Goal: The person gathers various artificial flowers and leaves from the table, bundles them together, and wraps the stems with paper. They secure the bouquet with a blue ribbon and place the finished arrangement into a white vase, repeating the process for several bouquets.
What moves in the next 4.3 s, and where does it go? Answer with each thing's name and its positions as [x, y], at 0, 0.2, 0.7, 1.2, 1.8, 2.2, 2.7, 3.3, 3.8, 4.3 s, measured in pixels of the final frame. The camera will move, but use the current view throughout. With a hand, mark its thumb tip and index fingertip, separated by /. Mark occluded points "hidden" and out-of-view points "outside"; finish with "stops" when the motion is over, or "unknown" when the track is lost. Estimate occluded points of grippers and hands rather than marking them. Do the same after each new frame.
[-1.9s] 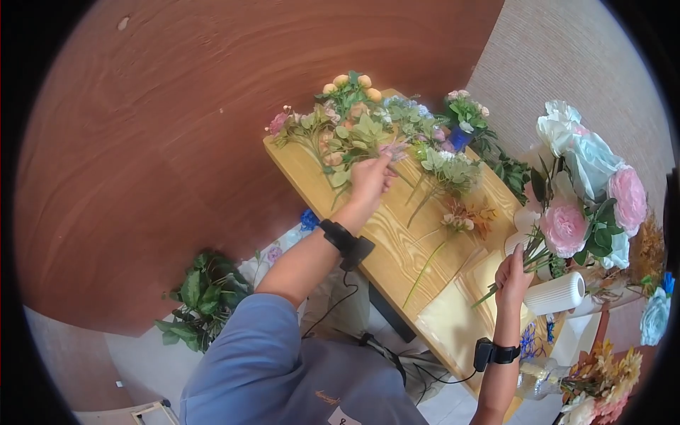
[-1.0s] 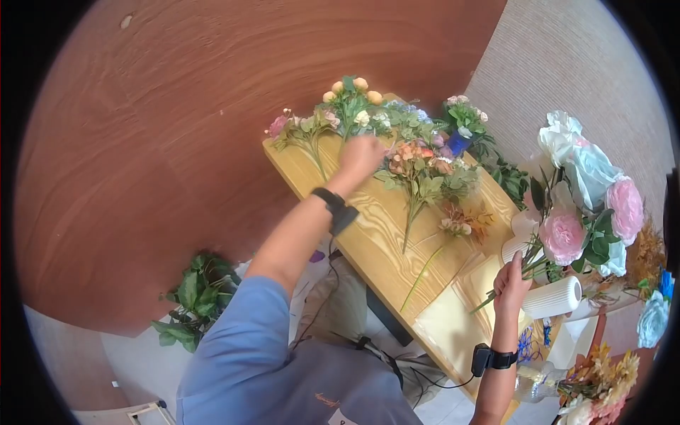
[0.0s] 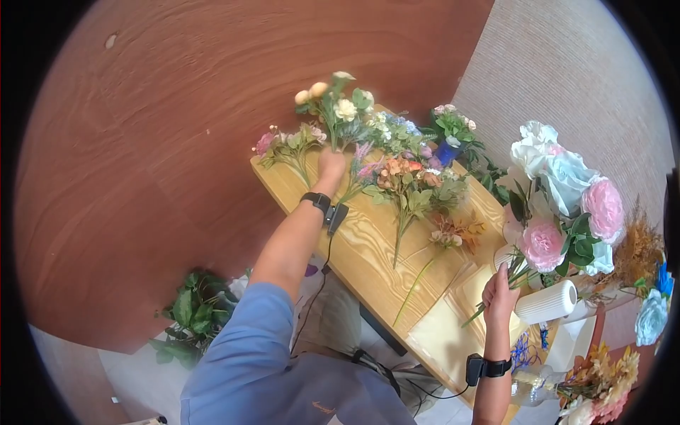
pink and pale blue rose bouquet: [557, 215] [558, 215] [552, 214] [549, 212] [541, 216] [547, 215] [545, 215] [543, 214] [542, 184] [529, 184]
orange peony bunch: [335, 108] [338, 102] [346, 100] [344, 91] [364, 114] [359, 114] [349, 107] [360, 88] [387, 66] [523, 123]
left hand: [338, 150]/[339, 151] [343, 148]/[346, 151] [337, 144]/[336, 143] [340, 139]/[347, 142] [346, 149]/[346, 158] [348, 147]/[351, 150] [339, 145]/[348, 146] [348, 140]/[354, 135] [373, 131]/[387, 129] [486, 218]/[488, 223]
right hand: [503, 264]/[501, 283] [503, 265]/[502, 284] [500, 265]/[498, 282] [498, 264]/[496, 281] [495, 265]/[493, 283] [495, 265]/[493, 280] [494, 266]/[492, 282] [496, 267]/[494, 287] [503, 241]/[500, 259] [503, 233]/[487, 255]

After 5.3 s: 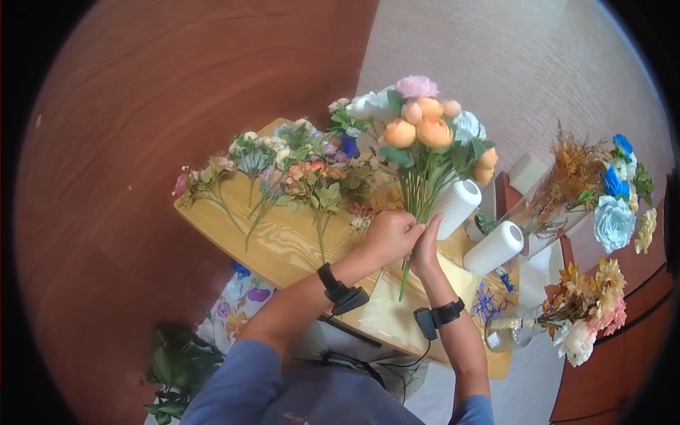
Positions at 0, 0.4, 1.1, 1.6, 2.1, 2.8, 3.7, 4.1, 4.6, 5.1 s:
pink and pale blue rose bouquet: [416, 127] [420, 134] [417, 143] [432, 148] [435, 152] [434, 151] [409, 144] [410, 140] [431, 139] [421, 138]
orange peony bunch: [430, 140] [418, 161] [414, 159] [431, 154] [433, 157] [439, 158] [426, 153] [433, 150] [456, 149] [448, 149]
small coral flower bunch with olive leaves: [316, 188] [316, 188] [316, 188] [314, 189] [317, 166] [279, 139] [273, 156] stops
left hand: [422, 225]/[412, 232] [416, 230]/[410, 236] [414, 235]/[407, 239] [328, 233]/[313, 232] [324, 207]/[310, 216] [278, 176]/[269, 182] [432, 210]/[433, 226] [412, 209]/[411, 221] [251, 185]/[247, 193] [254, 187]/[252, 191]
right hand: [441, 212]/[405, 227] [424, 219]/[408, 229] [423, 216]/[413, 230] [434, 216]/[426, 230] [436, 219]/[425, 232] [437, 220]/[425, 233] [423, 220]/[408, 240] [417, 219]/[407, 236] [417, 216]/[417, 236] [414, 216]/[414, 238]

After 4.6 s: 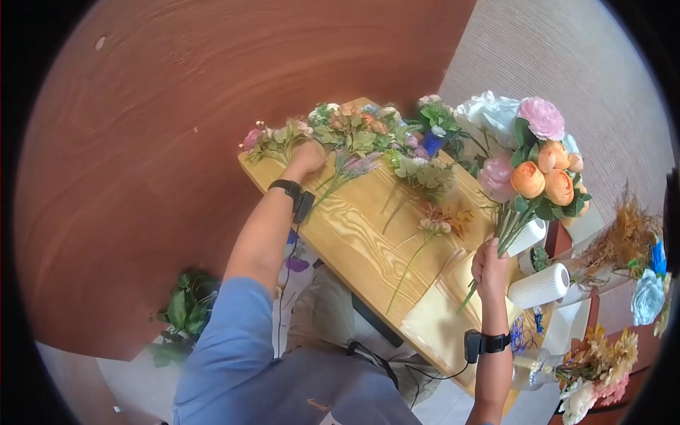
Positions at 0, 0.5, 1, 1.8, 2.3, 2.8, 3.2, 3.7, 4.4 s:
pink and pale blue rose bouquet: [526, 165] [517, 161] [527, 170] [549, 168] [550, 173] [541, 170] [545, 177] [547, 177] hidden
orange peony bunch: [546, 183] [540, 181] [547, 198] [597, 231] [598, 228] [592, 219] [590, 228] [589, 229] hidden
small coral flower bunch with olive leaves: [353, 131] [353, 131] [353, 131] [353, 131] [353, 131] [353, 131] [352, 135] [355, 122] [331, 114]
small white flower bunch with blue-green leaves: [324, 120] [320, 120] [340, 94] [319, 89] [308, 106] [322, 112] stops
left hand: [328, 156]/[321, 163] [330, 159]/[327, 163] [323, 147]/[321, 149] [326, 143]/[322, 145] [310, 147]/[310, 150] [333, 148]/[323, 148] [348, 164]/[334, 166] [342, 152]/[337, 161] [330, 141]/[327, 150]
right hand: [494, 236]/[488, 255] [492, 236]/[485, 257] [491, 237]/[485, 257] [521, 251]/[496, 276] [521, 249]/[496, 275] [518, 247]/[493, 272] stops

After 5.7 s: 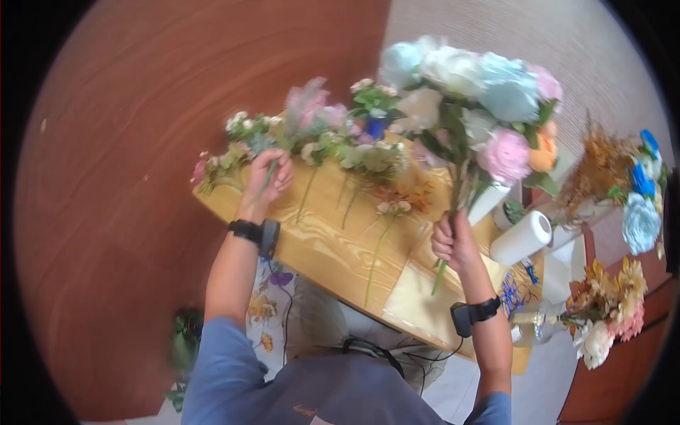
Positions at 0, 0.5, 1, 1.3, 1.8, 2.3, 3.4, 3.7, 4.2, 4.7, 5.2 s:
pink and pale blue rose bouquet: [476, 119] [448, 95] [423, 105] [416, 107] [419, 110] [417, 126] [385, 105] [381, 111] [382, 111] [379, 118] [379, 123]
orange peony bunch: [542, 149] [466, 96] [448, 94] [439, 93] [437, 97] [474, 151] [424, 87] [415, 89] [418, 89] [420, 94] [416, 99]
pink lavender sprig: [306, 115] [341, 94] [458, 133] [449, 130] [442, 134] [484, 183] [443, 120] [437, 122] [442, 123] [523, 122] [461, 94]
left hand: [282, 151]/[283, 164] [392, 184]/[388, 193] [443, 198]/[426, 206] [440, 192]/[426, 206] [428, 191]/[414, 199] [453, 213]/[456, 224] [426, 171]/[432, 194] [417, 166]/[431, 193] [426, 169]/[433, 194] [432, 174]/[436, 191] [436, 180]/[446, 185]
right hand: [462, 204]/[450, 233] [445, 175]/[428, 202] [447, 188]/[415, 208] [451, 189]/[424, 217] [441, 191]/[423, 214] [447, 207]/[421, 226] [428, 221]/[424, 232] [427, 222]/[427, 232] [437, 222]/[438, 212] [464, 203]/[464, 196] [451, 195]/[454, 178]

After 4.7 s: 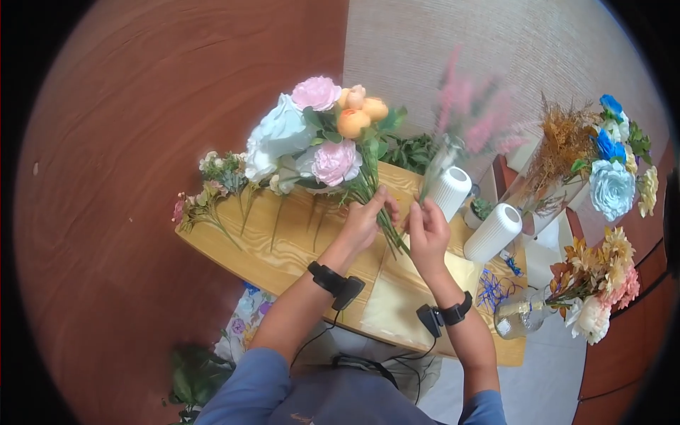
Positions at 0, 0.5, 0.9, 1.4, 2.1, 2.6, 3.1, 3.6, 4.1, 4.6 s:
pink and pale blue rose bouquet: [324, 143] [326, 148] [321, 154] [323, 155] [307, 143] [385, 121] [399, 119] [420, 137] [384, 133] [369, 134]
orange peony bunch: [359, 115] [357, 119] [346, 124] [350, 128] [336, 110] [428, 123] [427, 111] [441, 130] [349, 115] [345, 112]
pink lavender sprig: [467, 119] [404, 106] [385, 119] [377, 138] [364, 106] [478, 127] [471, 139] [484, 160] [446, 138] [406, 135]
left hand: [380, 187]/[388, 202] [385, 192]/[397, 194] [383, 192]/[394, 195] [384, 193]/[396, 203] [372, 182]/[375, 197] [404, 213]/[392, 214] [412, 221]/[407, 196] [424, 224]/[422, 215] [412, 198]/[401, 214] [406, 192]/[391, 213]
right hand: [414, 208]/[414, 202] [400, 203]/[402, 187] [399, 212]/[400, 189] [393, 220]/[389, 206] [386, 219]/[396, 209] [365, 191]/[355, 197] [382, 172]/[378, 186] [393, 185]/[392, 197] [444, 202]/[443, 206] [496, 271]/[500, 267]

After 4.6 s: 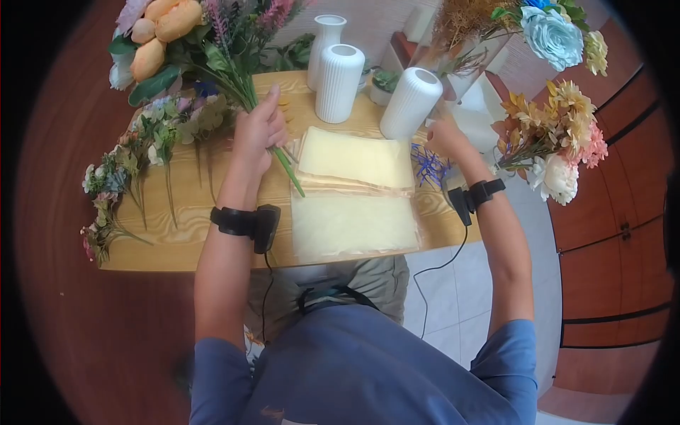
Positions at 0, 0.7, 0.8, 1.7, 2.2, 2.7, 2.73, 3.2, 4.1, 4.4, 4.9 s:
pink and pale blue rose bouquet: [202, 45] [215, 46] [220, 45] [223, 49] [245, 35] [271, 33] [272, 33] [229, 40] [233, 48] [229, 35] [271, 18]
orange peony bunch: [165, 37] [174, 39] [178, 37] [179, 50] [206, 34] [238, 26] [238, 27] [192, 47] [201, 53] [197, 41] [244, 12]
pink lavender sprig: [250, 23] [253, 26] [261, 23] [257, 19] [297, 8] [330, 19] [330, 19] [274, 17] [272, 31] [273, 20] [324, 12]
blue ribbon tie: hidden [427, 98] [424, 95] [332, 133] [313, 103] [322, 102] [324, 99] [327, 106] [288, 116] [225, 116] [238, 120]
left hand: [275, 88]/[264, 120] [285, 96]/[271, 127] [286, 96]/[274, 129] [294, 106]/[291, 123] [308, 109]/[304, 132] [318, 115]/[322, 132] [316, 113]/[321, 130] [276, 94]/[281, 121] [281, 114]/[272, 129] [277, 110]/[269, 125] [296, 118]/[288, 126]
right hand: [428, 143]/[431, 138] [443, 101]/[444, 102] [440, 92]/[440, 93] [341, 122]/[343, 126] [323, 97]/[320, 112] [333, 85]/[327, 89] [338, 81]/[331, 85] [324, 88]/[322, 88] [265, 107]/[265, 112] [254, 111]/[264, 112] [267, 111]/[274, 112]

